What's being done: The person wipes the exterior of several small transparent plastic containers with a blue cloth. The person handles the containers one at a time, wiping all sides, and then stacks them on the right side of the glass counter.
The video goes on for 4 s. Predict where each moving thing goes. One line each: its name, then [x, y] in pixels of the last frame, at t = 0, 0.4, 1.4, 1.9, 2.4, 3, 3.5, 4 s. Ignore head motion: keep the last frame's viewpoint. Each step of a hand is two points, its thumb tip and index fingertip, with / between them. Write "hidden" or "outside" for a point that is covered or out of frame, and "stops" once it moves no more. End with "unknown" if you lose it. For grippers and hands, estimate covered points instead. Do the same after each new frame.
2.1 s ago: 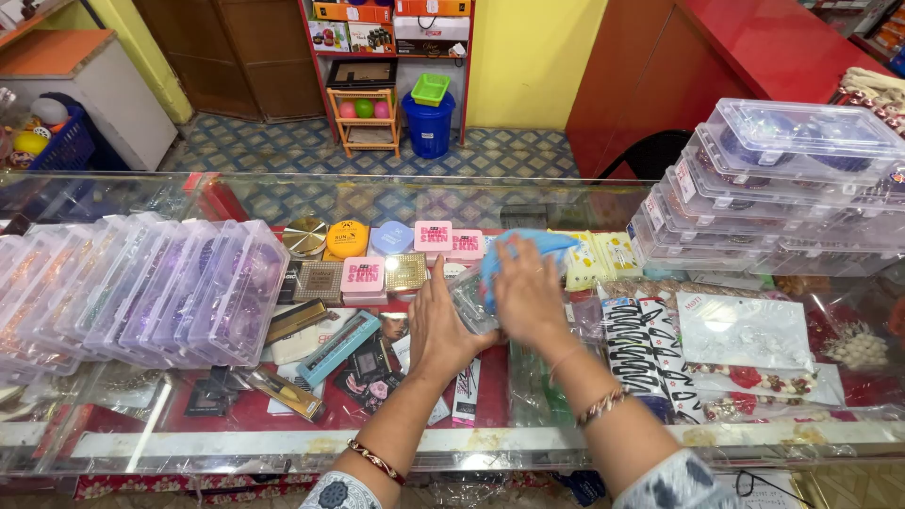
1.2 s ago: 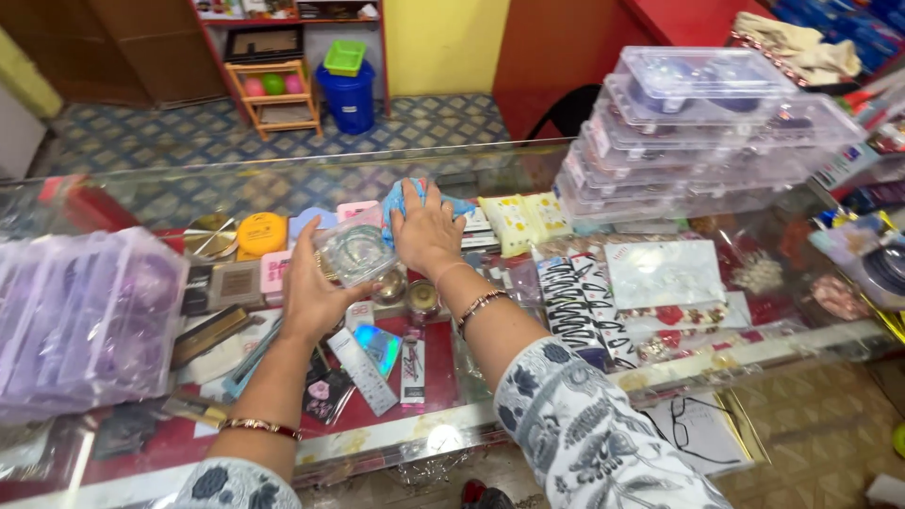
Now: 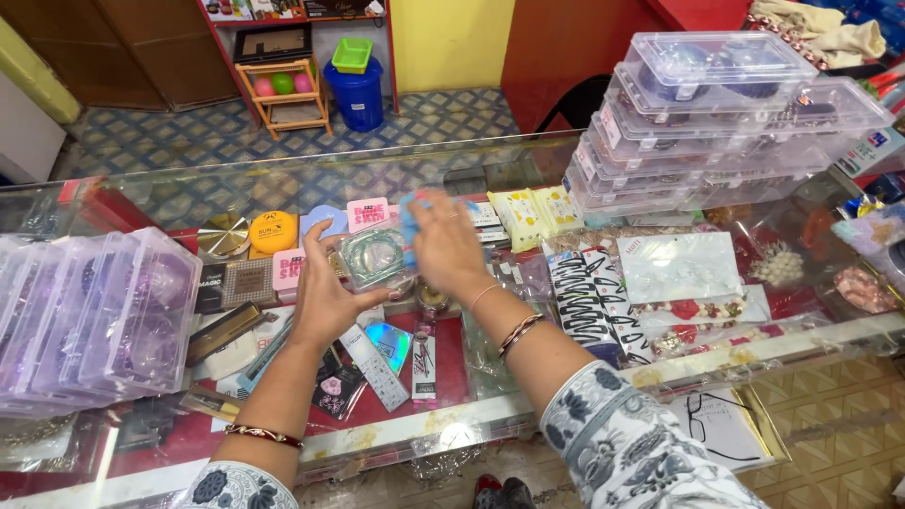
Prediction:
blue cloth: [421, 223] [382, 235] [331, 244] [382, 243] [399, 234] [300, 248] [379, 232] [293, 267]
clear plastic box with green bangles: [402, 250] [407, 242] [353, 257] [355, 275] [350, 273] [350, 273] [342, 277] [347, 280]
left hand: [394, 295]/[325, 220] [375, 292]/[317, 209] [310, 308]/[249, 227] [340, 322]/[272, 231] [336, 324]/[264, 230] [308, 313]/[239, 232] [330, 323]/[245, 237] [277, 300]/[243, 237]
right hand: [415, 236]/[409, 205] [365, 261]/[354, 229] [300, 283]/[297, 245] [341, 276]/[352, 239] [357, 262]/[372, 229] [277, 282]/[291, 264] [354, 250]/[364, 233] [267, 304]/[269, 263]

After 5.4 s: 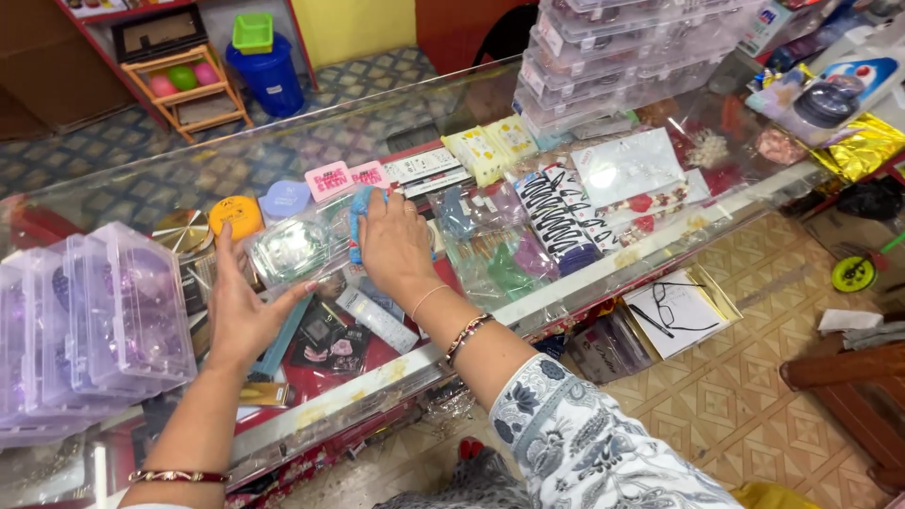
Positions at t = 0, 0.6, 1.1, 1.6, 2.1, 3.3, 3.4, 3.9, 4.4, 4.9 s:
blue cloth: [365, 215] [395, 223] [422, 217] [432, 222] [397, 213] [381, 222] [379, 217] [325, 198] [317, 183] [303, 200]
clear plastic box with green bangles: [317, 242] [326, 227] [365, 204] [355, 184] [371, 177] [466, 144] stops
clear plastic box with purple bangles: [147, 307] [147, 307] [147, 307] [147, 307] [147, 307] [209, 239] [267, 242] [299, 235] [294, 228] [290, 223]
left hand: [312, 289]/[225, 223] [313, 263]/[278, 235] [324, 205]/[299, 215] [317, 214]/[282, 209] [342, 215]/[303, 193] [228, 292]/[190, 223] [263, 263]/[217, 213] [343, 290]/[234, 230] [333, 271]/[239, 233] [324, 275]/[227, 230]
right hand: [362, 222]/[377, 199] [406, 206]/[402, 176] [432, 198]/[430, 169] [440, 202]/[441, 178] [399, 218]/[384, 180] [379, 201]/[384, 168] [380, 191]/[385, 153] [339, 187]/[322, 162] [310, 190]/[303, 159] [293, 209]/[281, 181]

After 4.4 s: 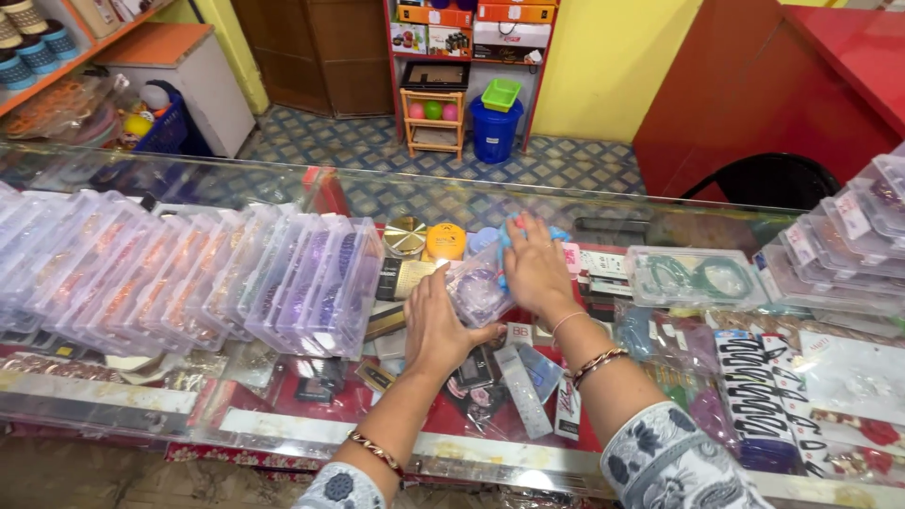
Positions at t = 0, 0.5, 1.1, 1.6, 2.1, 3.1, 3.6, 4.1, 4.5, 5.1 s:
blue cloth: [515, 246] [499, 257] [464, 277] [465, 262] [501, 241] [508, 236] [538, 250] [473, 285] [516, 260] [508, 271]
clear plastic box with purple bangles: [489, 283] [484, 276] [499, 266] [497, 261] [486, 277] [487, 277] [492, 277] [519, 281] [509, 280] [518, 280]
left hand: [499, 334]/[441, 264] [486, 331]/[431, 256] [468, 320]/[440, 259] [462, 303]/[440, 260] [494, 330]/[441, 270] [494, 329]/[445, 270] [486, 304]/[451, 258] [478, 325]/[466, 282] [486, 320]/[465, 290] [483, 323]/[463, 290]
right hand: [507, 250]/[513, 220] [488, 262]/[488, 233] [461, 287]/[463, 253] [452, 289]/[459, 253] [478, 252]/[491, 220] [482, 254]/[494, 219] [539, 243]/[548, 229] [484, 321]/[463, 286] [519, 298]/[492, 267] [501, 317]/[479, 276]

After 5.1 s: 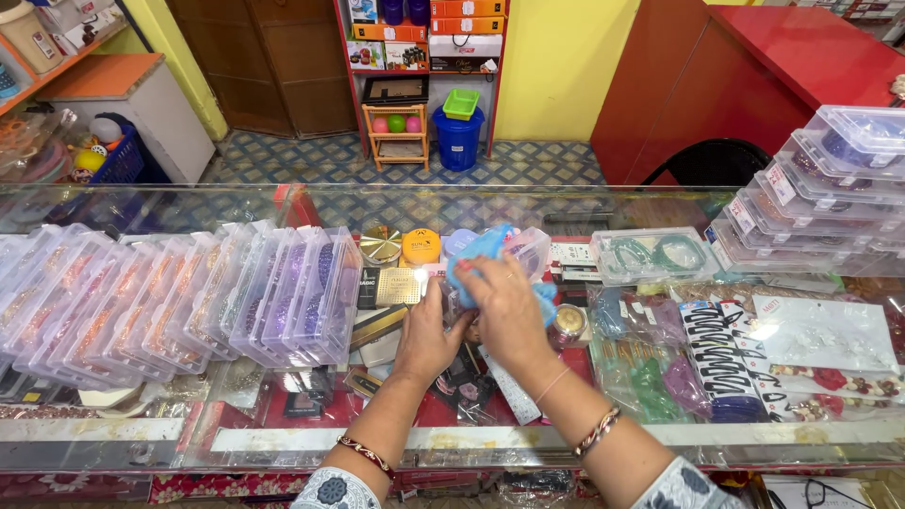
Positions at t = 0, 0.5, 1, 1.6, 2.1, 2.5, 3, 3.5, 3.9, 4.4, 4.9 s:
blue cloth: [488, 262] [508, 253] [523, 250] [482, 270] [539, 274] [522, 241] [506, 242] [510, 250] [504, 248] [506, 244] [512, 267]
clear plastic box with purple bangles: [498, 271] [493, 275] [494, 280] [500, 273] [488, 280] [486, 267] [481, 261] [475, 262] [477, 264] [480, 263] [468, 275]
left hand: [470, 314]/[447, 286] [472, 314]/[448, 285] [471, 314]/[449, 282] [471, 314]/[449, 283] [474, 313]/[453, 291] [484, 290]/[468, 260] [467, 272]/[461, 242] [461, 274]/[449, 240] [467, 271]/[453, 246] [463, 274]/[452, 249] [471, 293]/[454, 258]
right hand: [485, 305]/[461, 269] [502, 289]/[476, 260] [519, 281]/[493, 247] [491, 309]/[465, 270] [535, 276]/[528, 236] [511, 258]/[481, 216] [494, 265]/[469, 225] [488, 262]/[464, 216] [480, 268]/[454, 230] [491, 273]/[459, 230] [520, 292]/[500, 255]

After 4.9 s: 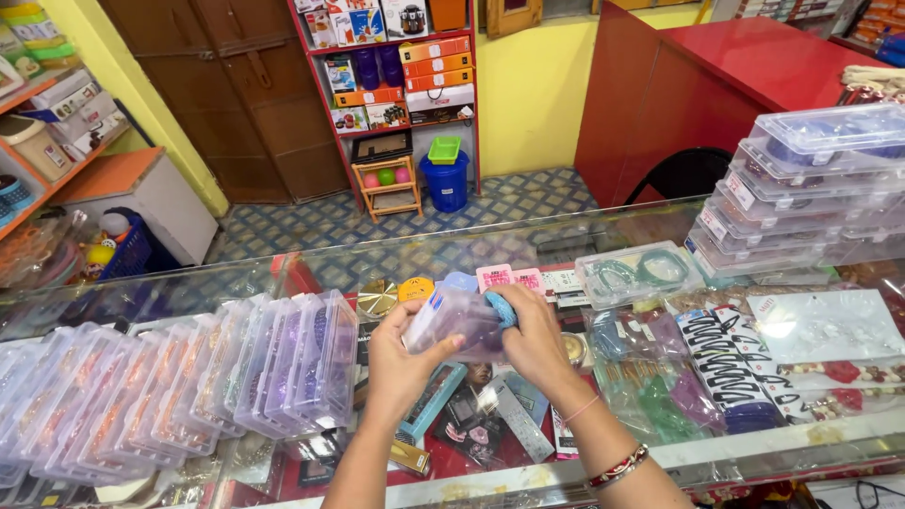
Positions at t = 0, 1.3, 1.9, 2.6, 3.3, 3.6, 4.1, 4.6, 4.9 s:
blue cloth: [501, 308] [499, 329] [528, 295] [536, 296] [547, 302] [535, 339] [490, 315] [473, 289] [492, 328]
clear plastic box with purple bangles: [458, 321] [482, 320] [474, 333] [492, 309] [493, 309] [474, 318] [474, 330] [469, 337] [478, 319]
left hand: [462, 339]/[442, 307] [460, 359]/[444, 326] [464, 363]/[445, 336] [489, 327]/[478, 289] [495, 330]/[484, 294] [469, 354]/[480, 321] [507, 386]/[425, 324] [508, 386]/[412, 326] [484, 369]/[411, 330]
right hand: [512, 331]/[487, 297] [476, 349]/[451, 310] [539, 315]/[522, 270] [490, 318]/[466, 279] [516, 316]/[491, 274] [543, 351]/[498, 315] [485, 328]/[487, 289] [457, 302]/[457, 274] [463, 372]/[455, 335]

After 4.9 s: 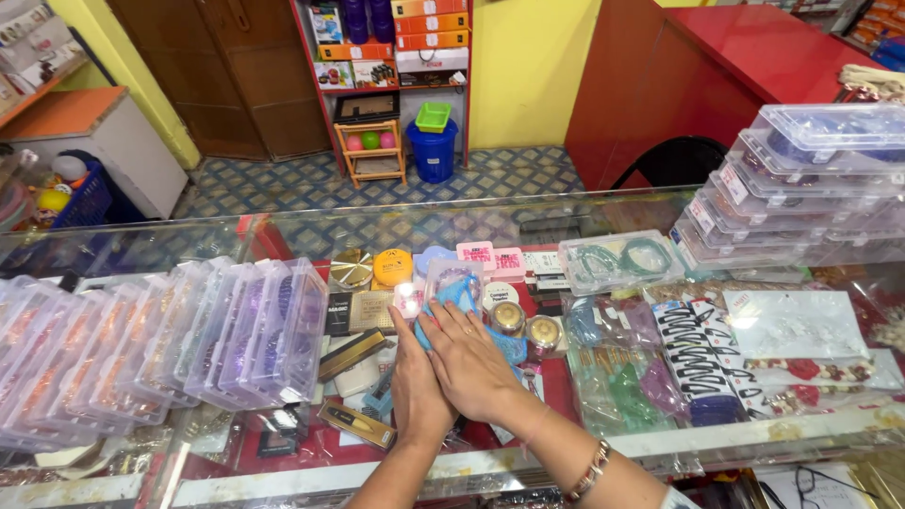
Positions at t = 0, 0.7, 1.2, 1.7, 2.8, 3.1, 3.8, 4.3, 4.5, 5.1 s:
blue cloth: [467, 311] [471, 282] [500, 303] [553, 346] stops
clear plastic box with green bangles: [621, 262] [621, 262] [621, 262] [615, 268] [569, 311] [569, 311] [599, 309] [646, 227] stops
clear plastic box with purple bangles: [452, 300] [447, 319] [445, 320] [498, 259] [631, 231] [629, 235] [658, 245] stops
left hand: [457, 351]/[382, 309] [483, 373]/[389, 306] [475, 373]/[405, 311] [454, 283]/[451, 273] [572, 237]/[548, 220] [578, 243]/[557, 229] [586, 353]/[565, 273] [606, 263]/[608, 198] [597, 269]/[590, 192] [591, 273]/[575, 200]
right hand: [435, 354]/[428, 315] [459, 277]/[470, 254] [473, 312]/[475, 280] [572, 307]/[596, 268] [660, 259]/[680, 241] [655, 265]/[673, 244] [657, 306]/[644, 295] [688, 261]/[681, 233] [671, 279]/[675, 241] [655, 280]/[653, 234]

